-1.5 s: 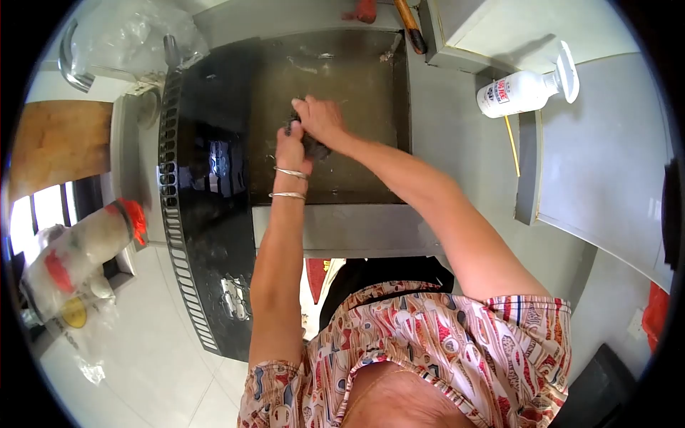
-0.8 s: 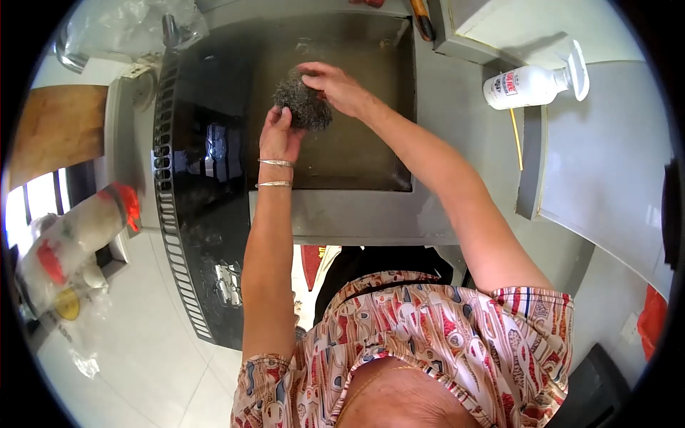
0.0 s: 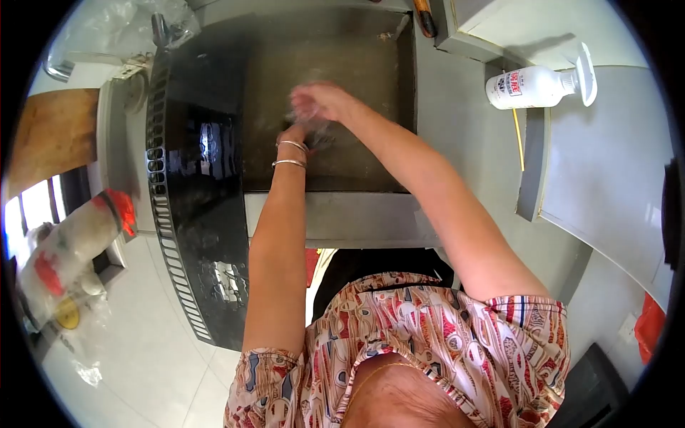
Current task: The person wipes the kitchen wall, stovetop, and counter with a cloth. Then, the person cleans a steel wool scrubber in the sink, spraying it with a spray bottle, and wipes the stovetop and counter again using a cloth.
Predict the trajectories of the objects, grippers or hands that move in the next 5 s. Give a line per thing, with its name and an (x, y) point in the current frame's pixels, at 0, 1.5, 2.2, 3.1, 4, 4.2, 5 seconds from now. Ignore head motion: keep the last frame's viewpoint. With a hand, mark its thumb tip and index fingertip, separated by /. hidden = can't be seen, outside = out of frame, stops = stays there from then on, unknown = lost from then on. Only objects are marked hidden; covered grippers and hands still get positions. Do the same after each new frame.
steel wool scrubber: (310, 121) (285, 65) outside outside stops
chrome faucet handle: (159, 29) (159, 29) (159, 29) (187, 3) (191, 2) (192, 1) (202, 1)
left hand: (304, 117)/(303, 122) (321, 165)/(322, 157) (333, 181)/(333, 172) (318, 177)/(322, 167) (286, 155)/(296, 147) (287, 151)/(296, 144) (282, 166)/(291, 156)
right hand: (307, 86)/(306, 90) (295, 46)/(286, 29) (306, 5)/outside outside outside outside outside

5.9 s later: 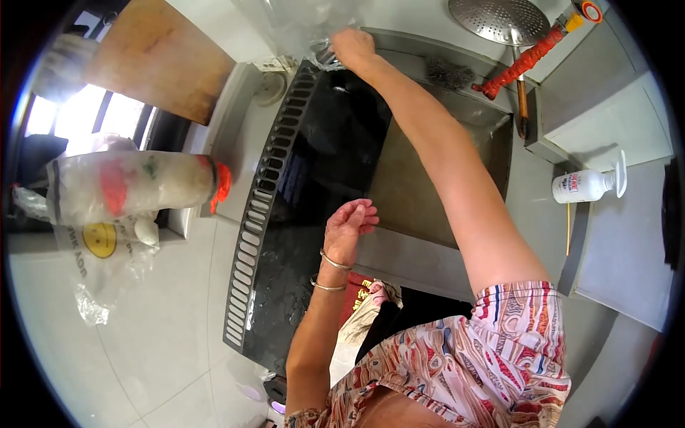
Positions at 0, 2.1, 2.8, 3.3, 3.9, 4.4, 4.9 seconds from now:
left hand: (361, 206)/(370, 202) (308, 83)/(324, 70) (346, 124)/(348, 103) (359, 218)/(362, 207) (416, 242)/(413, 237) (420, 265)/(424, 257) (444, 214)/(438, 214)
right hand: (335, 46)/(338, 45) (304, 72)/(304, 72) (320, 73)/(323, 71) (326, 43)/(321, 36) (347, 120)/(351, 113) (436, 146)/(432, 130) (439, 194)/(441, 191)

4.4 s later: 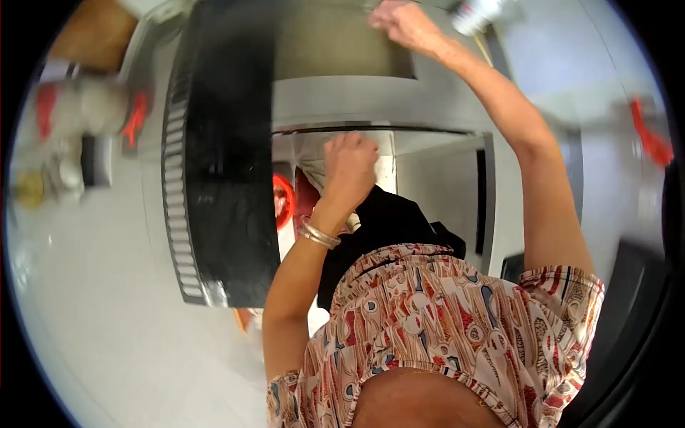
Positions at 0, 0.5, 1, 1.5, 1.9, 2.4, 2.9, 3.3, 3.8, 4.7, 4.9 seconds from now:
white cloth: hidden (500, 354) (500, 354) (494, 313) (506, 332) (611, 156) (580, 132) (575, 199) (556, 213) (556, 251) (561, 237)
left hand: (374, 156)/(377, 146) (398, 108)/(391, 110) (453, 103)/(451, 99) (496, 186)/(495, 184) (521, 133)/(523, 133) (518, 120)/(527, 113) stops
right hand: (372, 23)/(365, 10) (387, 82)/(389, 78) (499, 190)/(498, 187) (486, 308)/(494, 314) (513, 340)/(515, 334) (597, 139)/(596, 135) (560, 128)/(561, 124) (555, 205)/(558, 197) (527, 213)/(531, 201) (549, 256)/(548, 256) (554, 234)/(553, 236)

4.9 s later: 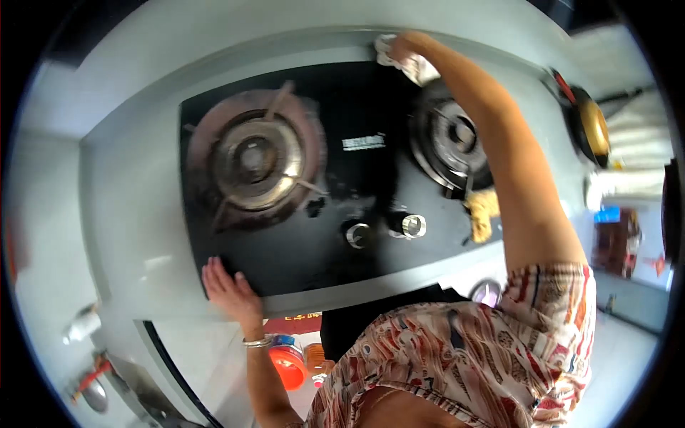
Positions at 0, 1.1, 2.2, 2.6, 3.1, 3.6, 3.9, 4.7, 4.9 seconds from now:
white cloth: (405, 58) (66, 171) (112, 338) (140, 330) (87, 142) (95, 156) (120, 243) (116, 127) (108, 178)
left hand: (238, 273)/(217, 259) (155, 324)/(139, 313) (147, 343)/(136, 347) (174, 341)/(155, 331) (173, 294)/(151, 283) (168, 299)/(149, 287) (155, 312)/(137, 300) stops
right hand: (398, 61)/(400, 60) (89, 181)/(88, 160) (137, 332)/(139, 331) (183, 304)/(180, 313) (123, 124)/(111, 129) (126, 185)/(140, 146) (163, 258)/(161, 239) (146, 150)/(149, 133) (146, 197)/(142, 177)

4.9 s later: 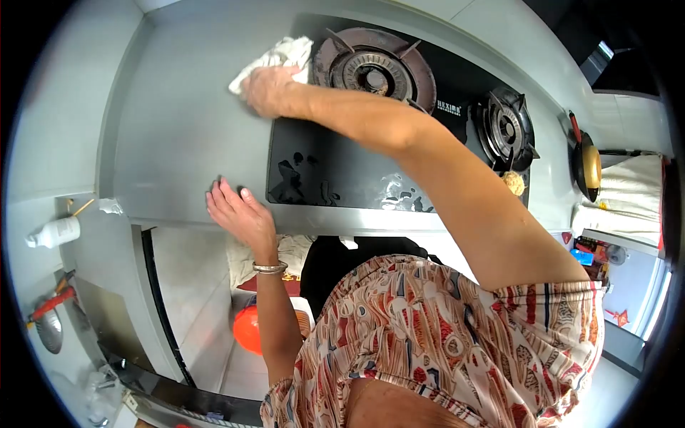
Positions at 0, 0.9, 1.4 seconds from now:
white cloth: (275, 63) (234, 159) (346, 170)
left hand: (244, 189)/(224, 179) (228, 212)/(210, 199) (376, 199)/(361, 176)
right hand: (259, 98)/(256, 82) (237, 204)/(225, 199) (370, 194)/(360, 185)

